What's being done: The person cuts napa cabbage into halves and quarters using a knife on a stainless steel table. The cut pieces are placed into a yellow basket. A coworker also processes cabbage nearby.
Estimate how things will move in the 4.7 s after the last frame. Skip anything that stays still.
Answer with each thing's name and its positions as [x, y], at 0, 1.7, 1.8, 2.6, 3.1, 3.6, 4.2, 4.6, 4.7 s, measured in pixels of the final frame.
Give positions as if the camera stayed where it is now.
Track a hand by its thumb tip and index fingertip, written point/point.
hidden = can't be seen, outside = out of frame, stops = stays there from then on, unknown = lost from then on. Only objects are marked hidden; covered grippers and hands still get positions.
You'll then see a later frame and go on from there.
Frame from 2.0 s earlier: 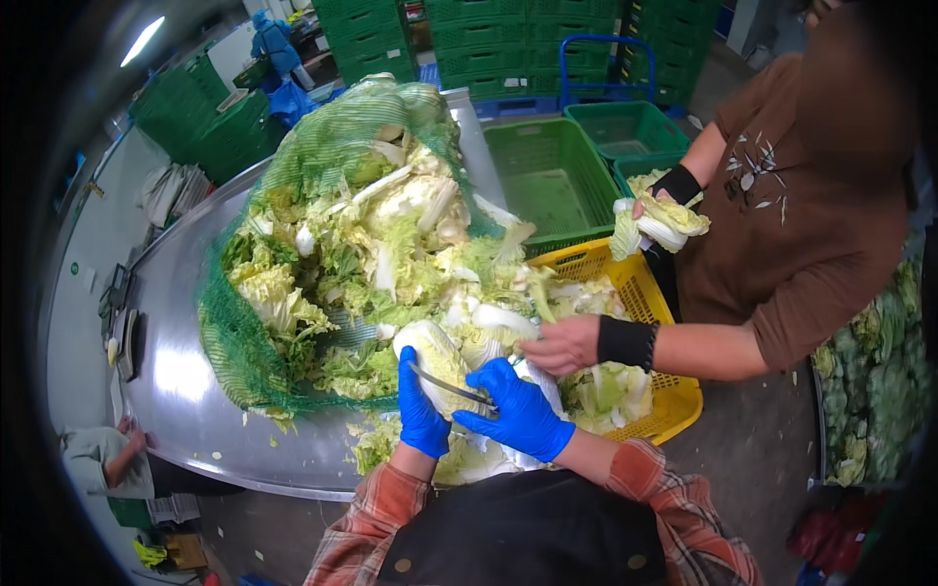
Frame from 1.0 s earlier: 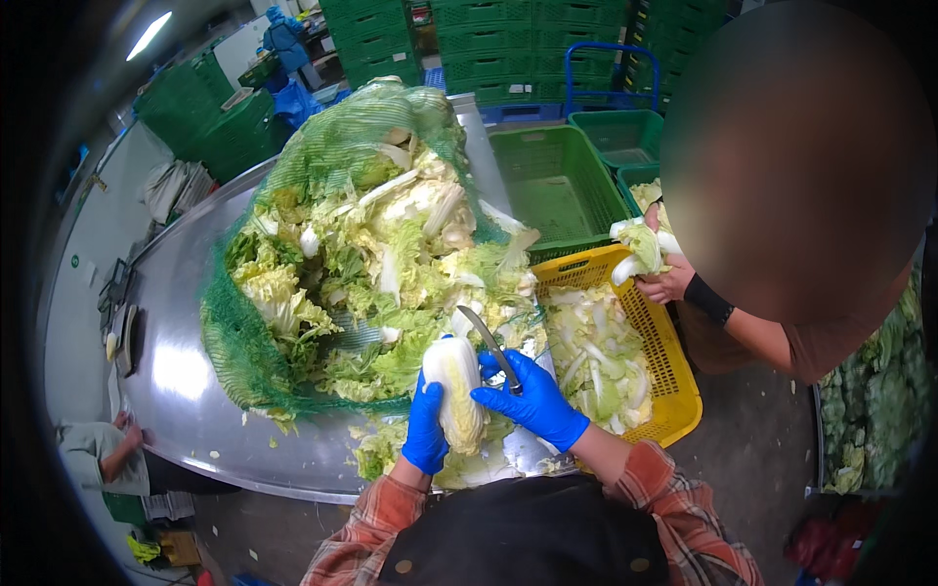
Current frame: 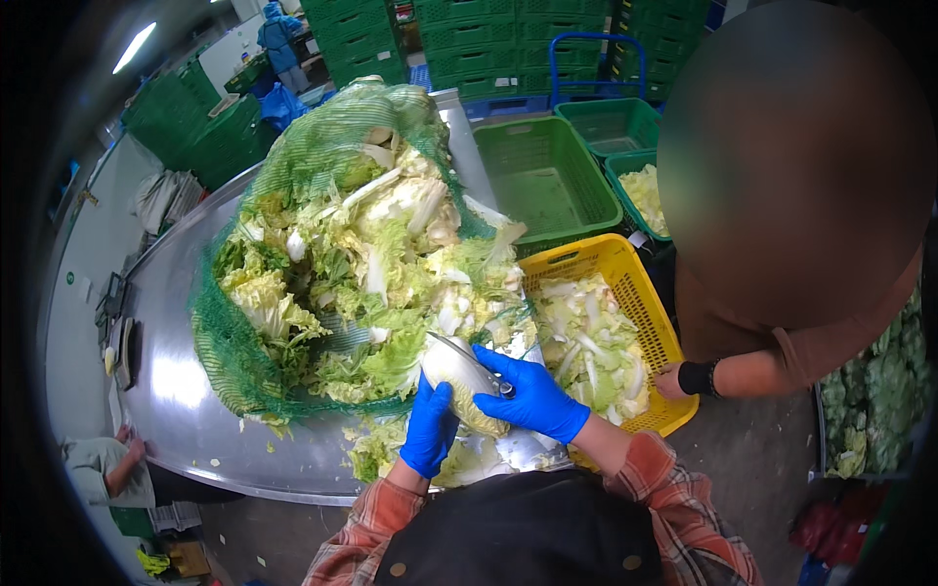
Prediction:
curved knife: [472, 363] [483, 407] [493, 403] [490, 415] [490, 407] [493, 341] [572, 313] [508, 353] [517, 350]
small napa cabbage heart: [463, 385] [69, 417] stops
napa cabbage head: [267, 305] [267, 305] [267, 305] [316, 332] [333, 345] [343, 323] [518, 355] [480, 403] [488, 398]
left hand: [447, 385]/[445, 351] [222, 423]/[226, 398] [237, 397]/[240, 372] [379, 391]/[380, 375] [274, 295]/[270, 308] [301, 287]/[308, 270] [483, 409]/[465, 345] [465, 465]/[423, 419] [468, 465]/[423, 420]
right hand: [478, 400]/[476, 348] [488, 435]/[496, 433] [497, 425]/[506, 423] [505, 436]/[509, 435] [502, 435]/[492, 421] [499, 378]/[493, 356] [559, 352]/[558, 330] [515, 400]/[513, 367] [518, 403]/[517, 372]

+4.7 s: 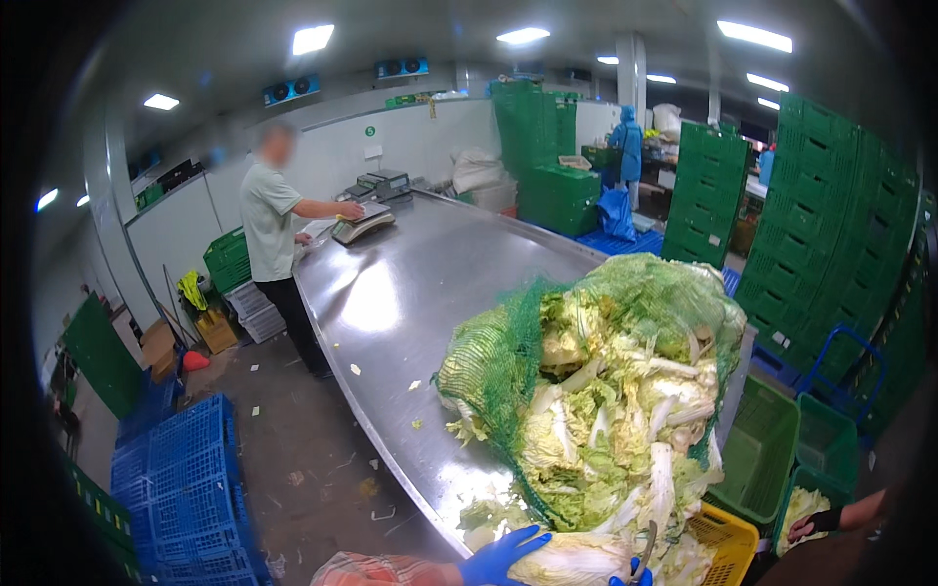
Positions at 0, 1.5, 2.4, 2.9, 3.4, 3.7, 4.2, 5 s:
curved knife: [646, 552] [647, 559] [637, 536] [642, 529] [644, 523] [645, 521] outside [599, 562]
napa cabbage head: [579, 561] [573, 568] [583, 555] [593, 562] [584, 549] [566, 544] stops
left hand: [528, 584]/[545, 534] outside/[538, 541] [533, 582]/[551, 530] [552, 579]/[582, 555] [598, 585]/[625, 569] [597, 577]/[628, 553] [578, 570]/[601, 511] [581, 568]/[596, 509]
right hand: [610, 582]/[627, 565] [612, 583]/[631, 568] [624, 571]/[638, 554] [636, 551]/[646, 544] [631, 544]/[645, 543] [634, 538]/[634, 544] outside/[630, 579] outside/[596, 585]

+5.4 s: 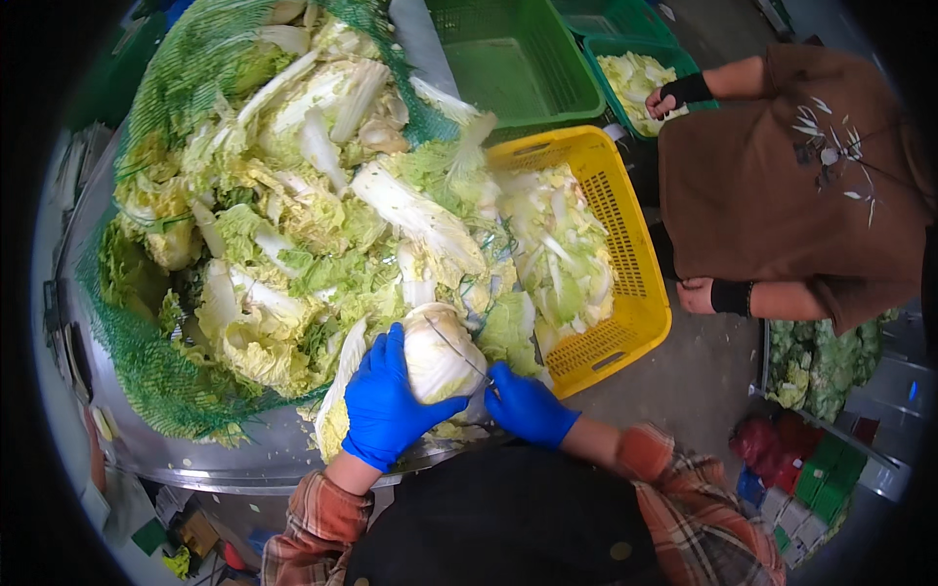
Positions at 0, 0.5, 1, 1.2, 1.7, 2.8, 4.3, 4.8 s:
curved knife: [462, 355] [446, 335] [444, 343] [485, 320] [487, 249] [444, 288] [457, 292] [448, 193]
napa cabbage head: [432, 363] [431, 360] [408, 389] [431, 413] [463, 386] [418, 373] [367, 409] [390, 259]
left hand: [460, 399]/[395, 325] [455, 391]/[390, 320] [419, 434]/[360, 349] [459, 469]/[351, 383] [463, 410]/[391, 363] [377, 374]/[341, 339] [341, 415]/[326, 394] [402, 394]/[385, 322]
right hand: [487, 392]/[496, 380] [475, 360]/[476, 347] [453, 382]/[440, 366] [498, 379]/[477, 353] [489, 315]/[508, 266] [460, 354]/[470, 312] [458, 361]/[464, 306] [452, 279]/[443, 252]

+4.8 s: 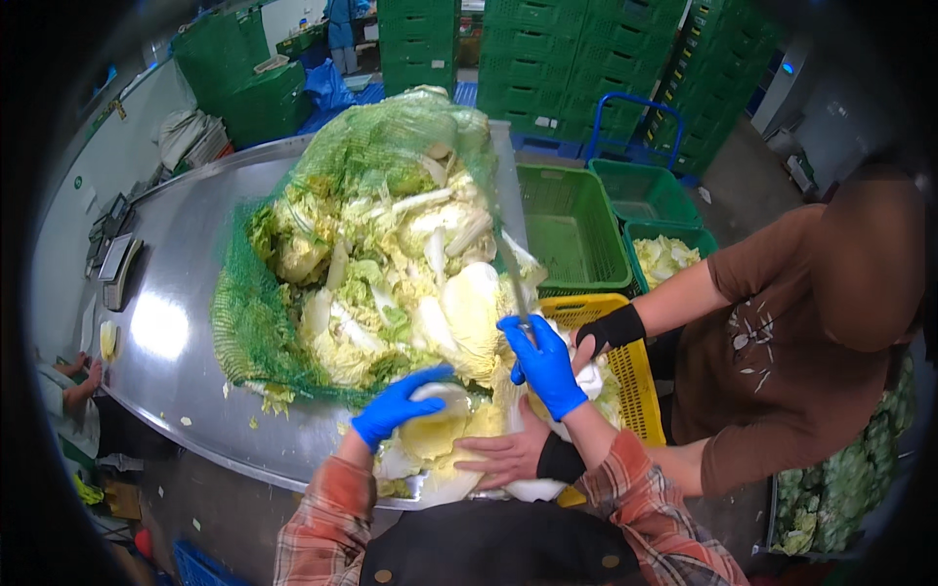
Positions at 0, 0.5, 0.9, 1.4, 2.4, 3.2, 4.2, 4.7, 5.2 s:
curved knife: [517, 289] [540, 327] [535, 316] [494, 379] hidden [417, 356] [430, 362] [429, 403] [429, 433]
napa cabbage head: [472, 322] [491, 315] [461, 325] [453, 414] [450, 399] [418, 417] [433, 407] [412, 410] [226, 437]
left hand: [449, 409]/[452, 365] [508, 285]/[482, 268] [479, 357]/[451, 305] [465, 430]/[423, 382] [471, 423]/[418, 368] [390, 420]/[379, 405] [449, 435]/[415, 377] [412, 440]/[387, 381] [216, 469]/[223, 447]
right hand: [509, 333]/[506, 324] [524, 353]/[518, 340] [513, 349]/[516, 329] [481, 421]/[500, 377] [461, 399]/[466, 363] [435, 394]/[442, 377] [445, 426]/[447, 372] [475, 396]/[482, 358] [497, 405]/[496, 380]

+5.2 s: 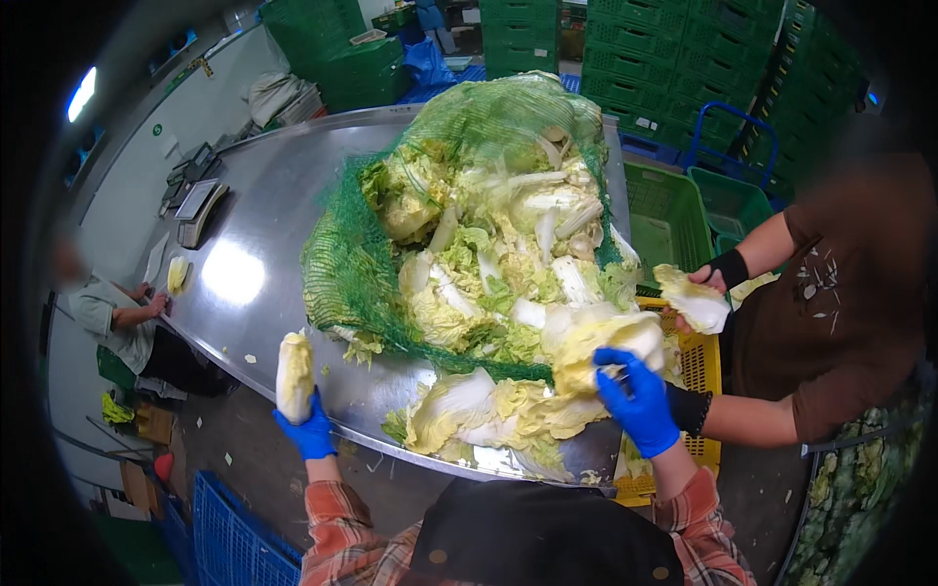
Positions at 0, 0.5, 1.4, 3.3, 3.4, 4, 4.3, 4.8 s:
curved knife: [513, 404] [504, 429] hidden [590, 400] [583, 401] [567, 396] [566, 399] [539, 384]
napa cabbage head: [295, 377] [226, 368] hidden [372, 487] [362, 489] [221, 392] [216, 366] [369, 386]
large napa cabbage head: hidden hidden [439, 154] [483, 336] stops
left hand: [275, 405]/[288, 386] [420, 282]/[431, 265] [459, 191]/[456, 183] [352, 488]/[358, 500] [352, 489]/[354, 505] [219, 408]/[225, 391] [213, 370]/[218, 358] [385, 423]/[389, 383]
right hand: [595, 383]/[599, 359] [514, 447]/[517, 449] [680, 365]/[680, 359] [614, 416]/[606, 408] [607, 419]/[599, 412] [551, 413]/[533, 411] [562, 436]/[556, 425] [533, 422]/[529, 404]

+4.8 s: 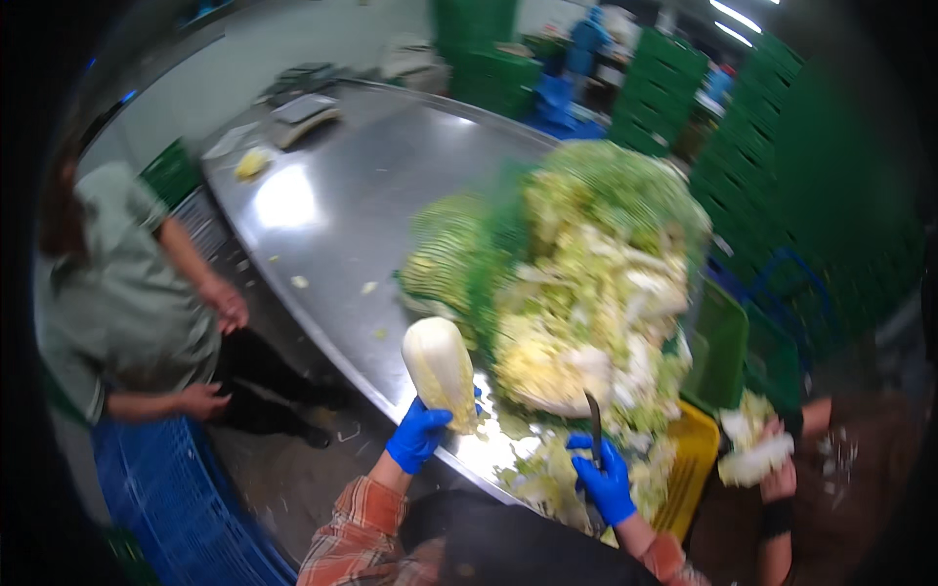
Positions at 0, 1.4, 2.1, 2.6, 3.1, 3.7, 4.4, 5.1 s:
curved knife: [595, 432] [656, 452] [659, 437] [661, 426] [672, 427] [660, 439] [649, 449] [634, 435]
napa cabbage head: [441, 372] [603, 467] [561, 414] [620, 446] [623, 442] [354, 286] [327, 187] [284, 148]
large napa cabbage head: [554, 368] [554, 368] [554, 368] [554, 368] [554, 368] [554, 368] [554, 368] [541, 393]
left hand: [447, 413]/[456, 377] [579, 490]/[587, 436] [574, 425]/[550, 376] [606, 470]/[605, 423] [605, 465]/[602, 417] [339, 277]/[372, 260] [468, 237]/[477, 222] [545, 410]/[545, 361]
right hand: [577, 463]/[577, 446] [624, 492]/[645, 440] [654, 458]/[683, 428] [622, 471]/[649, 421] [641, 467]/[655, 422] [685, 480]/[689, 470] [628, 470]/[635, 464] [620, 454]/[622, 439]

